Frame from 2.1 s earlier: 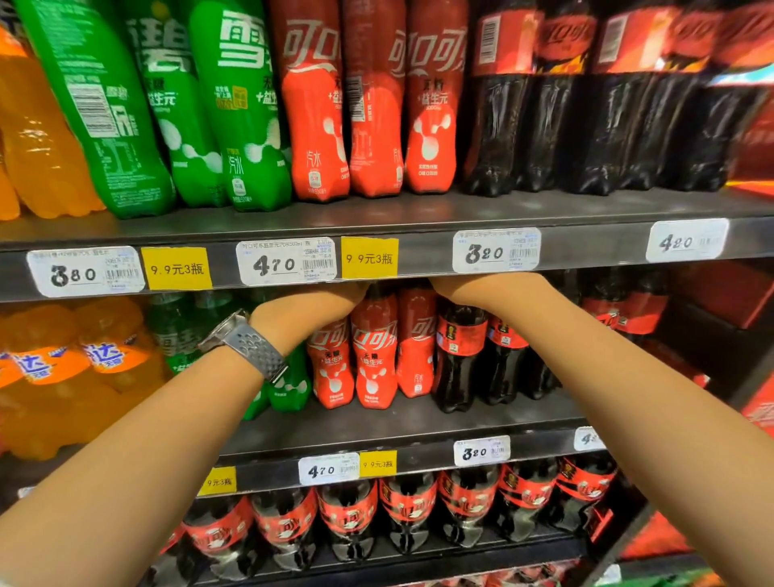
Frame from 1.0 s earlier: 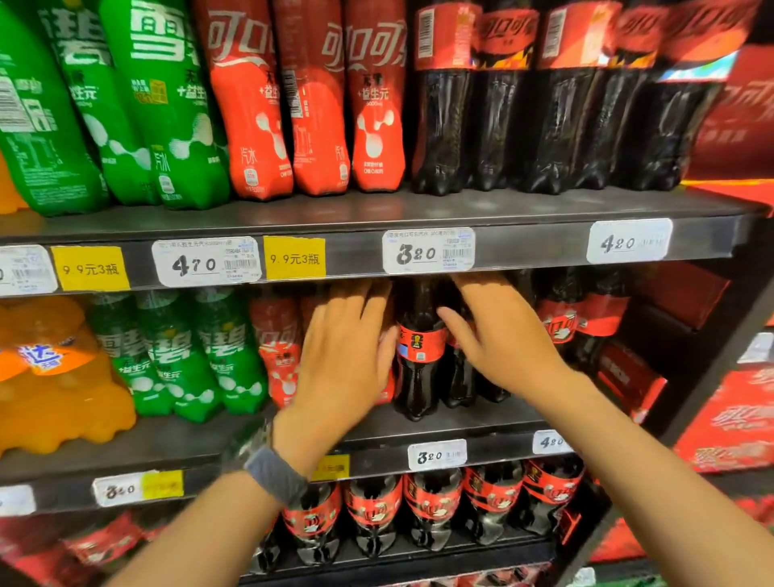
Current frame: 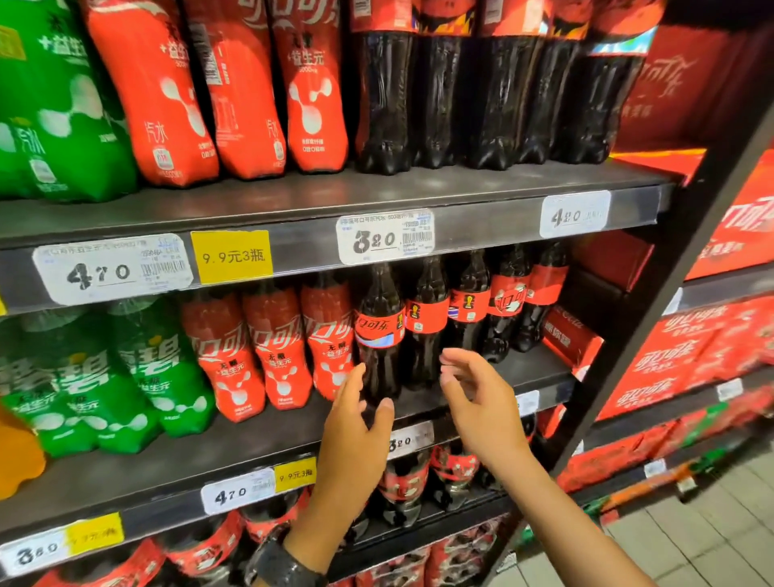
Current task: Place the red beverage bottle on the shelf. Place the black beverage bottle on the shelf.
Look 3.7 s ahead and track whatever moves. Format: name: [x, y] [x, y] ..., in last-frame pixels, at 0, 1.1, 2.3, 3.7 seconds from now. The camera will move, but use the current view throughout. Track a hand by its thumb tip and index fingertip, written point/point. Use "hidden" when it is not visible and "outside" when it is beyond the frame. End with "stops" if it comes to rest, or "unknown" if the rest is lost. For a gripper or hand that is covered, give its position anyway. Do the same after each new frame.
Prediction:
black cola bottle with red and blue label: [380, 335] [375, 337] [378, 336] [383, 375]
black cola bottle with red and blue label: [426, 323] [426, 323] [419, 327] [410, 326]
left hand: [390, 398]/[365, 358] [376, 291]/[362, 267] [379, 275]/[378, 276] [445, 281]/[418, 261]
right hand: [444, 373]/[439, 351] [440, 276]/[466, 319] [422, 267]/[437, 274] [478, 267]/[500, 286]

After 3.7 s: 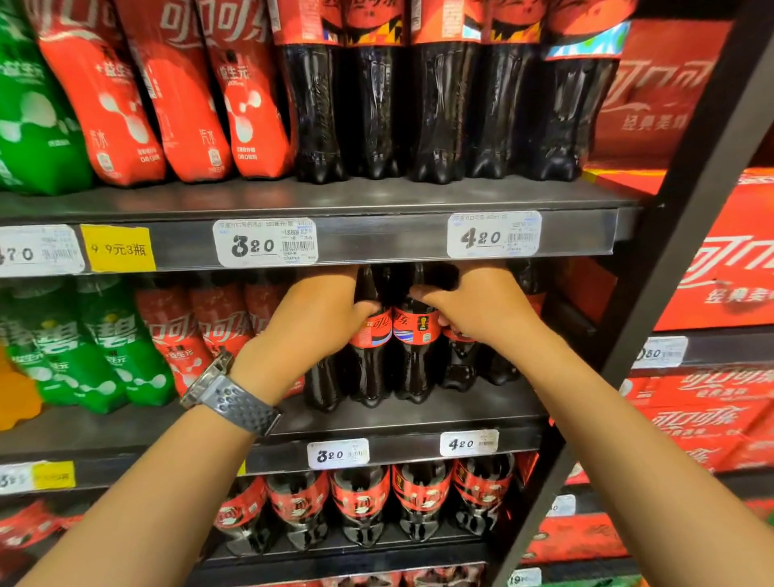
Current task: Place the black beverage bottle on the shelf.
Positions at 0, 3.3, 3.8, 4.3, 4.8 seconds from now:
black cola bottle with red and white label: [461, 349] hidden hidden hidden [467, 324]
black cola bottle with red and white label: [526, 309] hidden hidden [517, 330] [523, 328]

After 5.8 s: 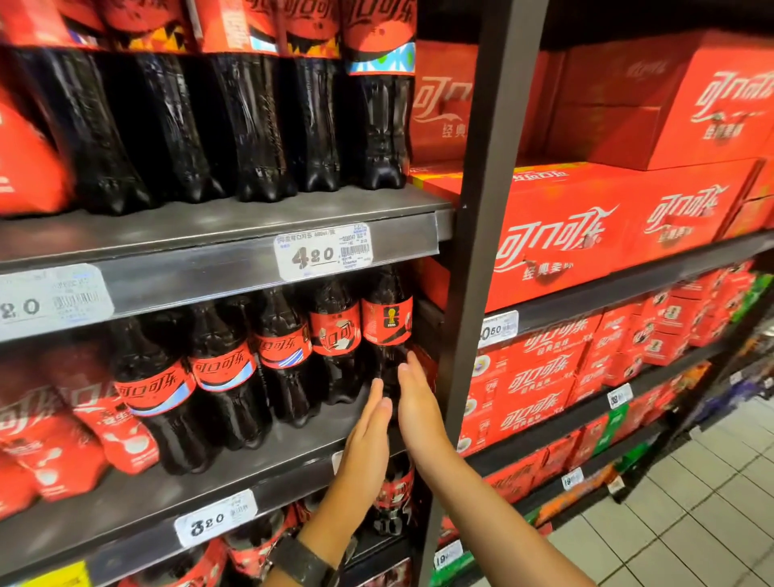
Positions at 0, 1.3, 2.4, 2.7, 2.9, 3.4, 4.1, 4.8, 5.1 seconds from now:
yellow-capped black cola bottle with turquoise-striped label: [380, 80] [380, 80] [380, 64] [380, 65] [378, 68] [385, 67] [394, 61] [381, 31] [381, 31]
yellow-capped black cola bottle with flame label: [312, 79] [312, 79] [312, 79] [312, 79] [313, 75] [322, 79] [332, 110] stops
yellow-capped black cola bottle with red and blue label: [248, 80] [248, 80] [248, 80] [248, 80] [248, 80] [248, 80] [234, 55] [216, 19] [231, 50]
yellow-capped black cola bottle with flame label: [169, 82] [169, 82] [169, 82] [169, 82] [169, 82] [169, 82] [169, 82] [169, 82] [157, 56]
left hand: [385, 403]/[379, 379] [375, 399]/[384, 381] outside outside outside outside outside outside outside
right hand: [402, 366]/[410, 348] [386, 377]/[383, 355] [347, 92]/[411, 50] [361, 114]/[419, 54] [365, 119]/[413, 64] [368, 129]/[413, 70] [383, 132]/[431, 60] outside outside

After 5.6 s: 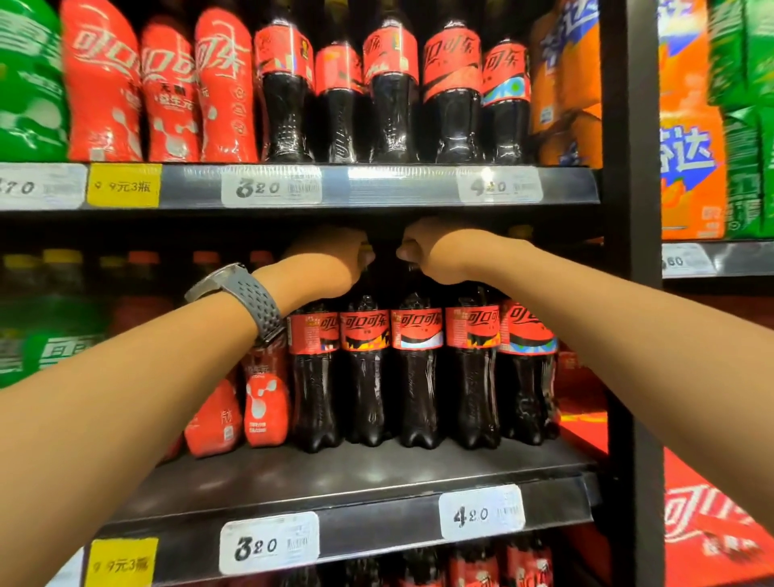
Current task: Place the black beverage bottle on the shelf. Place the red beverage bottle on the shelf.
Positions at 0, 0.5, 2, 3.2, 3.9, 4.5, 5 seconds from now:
yellow-capped black cola bottle with red and blue label: [418, 345] [419, 347] [427, 364] [427, 364] [427, 364] hidden hidden
yellow-capped black cola bottle with flag label: [314, 351] [314, 351] [310, 355] [290, 368] stops
red-wrapped cola bottle: [266, 375] [266, 375] [255, 360] [249, 372] stops
red-wrapped cola bottle: [214, 418] [214, 418] [214, 418] [200, 361] [197, 365] [187, 369] [184, 369]
red-wrapped cola bottle: [153, 330] [153, 330] [153, 330] [122, 369] [125, 371] stops
left hand: [367, 248]/[360, 258] [375, 249]/[367, 249] [265, 252]/[264, 248] [185, 258]/[188, 239] [160, 260]/[157, 265] [147, 259]/[160, 254] [151, 259]/[168, 246]
right hand: [397, 248]/[410, 253] [396, 248]/[408, 247] [291, 252]/[326, 259] [195, 252]/[222, 237] [185, 257]/[216, 254] [173, 253]/[213, 260] [171, 258]/[207, 252]

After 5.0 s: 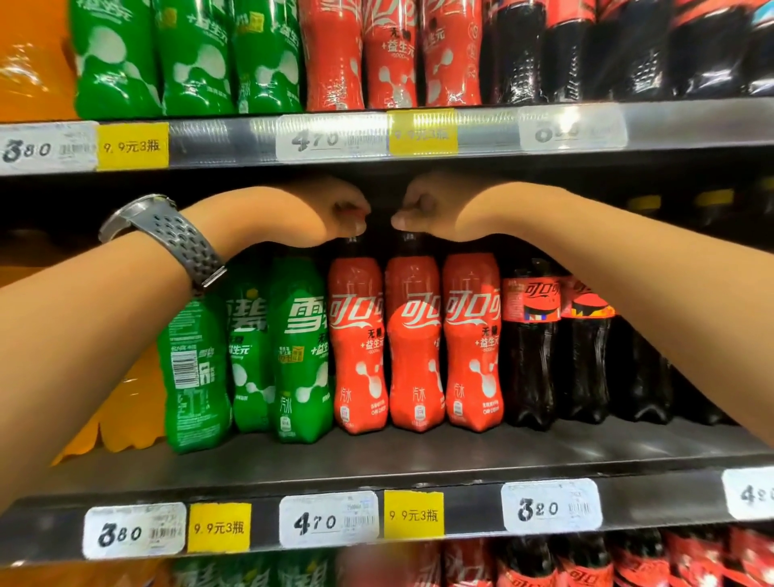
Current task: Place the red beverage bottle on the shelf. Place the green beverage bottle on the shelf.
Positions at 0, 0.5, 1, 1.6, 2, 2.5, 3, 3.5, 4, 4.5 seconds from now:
green Sprite bottle: [300, 339] [296, 337] [298, 339] [293, 340] [286, 347] stops
green Sprite bottle: [249, 339] [249, 339] [245, 335] [239, 336] [240, 335] [237, 336] [237, 334] [238, 337] [225, 337] [223, 340]
green Sprite bottle: [196, 357] [196, 357] [196, 357] [196, 357] [196, 357] [50, 353] [104, 348] [125, 350] [128, 347] [137, 348]
left hand: [364, 221]/[367, 209] [289, 206]/[290, 213] [261, 227]/[253, 227] [250, 225]/[251, 228] [234, 226]/[233, 204] [175, 232]/[176, 230] [206, 243]/[193, 212] [198, 242]/[187, 239] [183, 234]/[196, 228] [181, 233]/[193, 229]
right hand: [389, 219]/[407, 213] [284, 217]/[293, 183] [271, 228]/[285, 223] [262, 228]/[301, 223] [243, 222]/[272, 215] [143, 225]/[159, 223] [218, 234]/[241, 218] [219, 240]/[247, 233] [218, 224]/[244, 243] [214, 230]/[233, 241]

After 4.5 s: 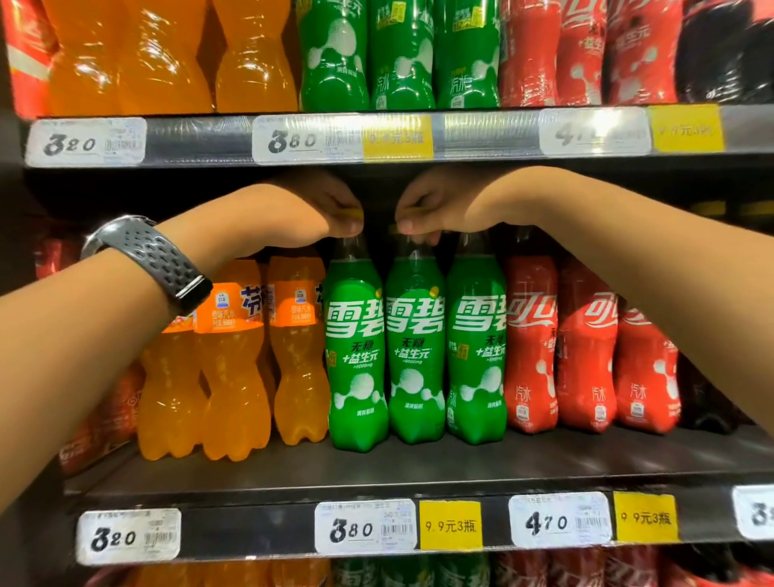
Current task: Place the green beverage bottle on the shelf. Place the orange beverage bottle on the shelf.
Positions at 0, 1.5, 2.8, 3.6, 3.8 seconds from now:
orange Fanta bottle: [171, 369] [171, 369] [171, 369] [171, 369] [22, 350]
left hand: [365, 227]/[369, 223] [257, 255]/[240, 213] [240, 262]/[219, 226] [206, 211]/[211, 217] [165, 219]/[141, 226]
right hand: [395, 225]/[403, 236] [262, 220]/[296, 220] [256, 223]/[278, 222] [238, 221]/[261, 200] [204, 218]/[207, 186]

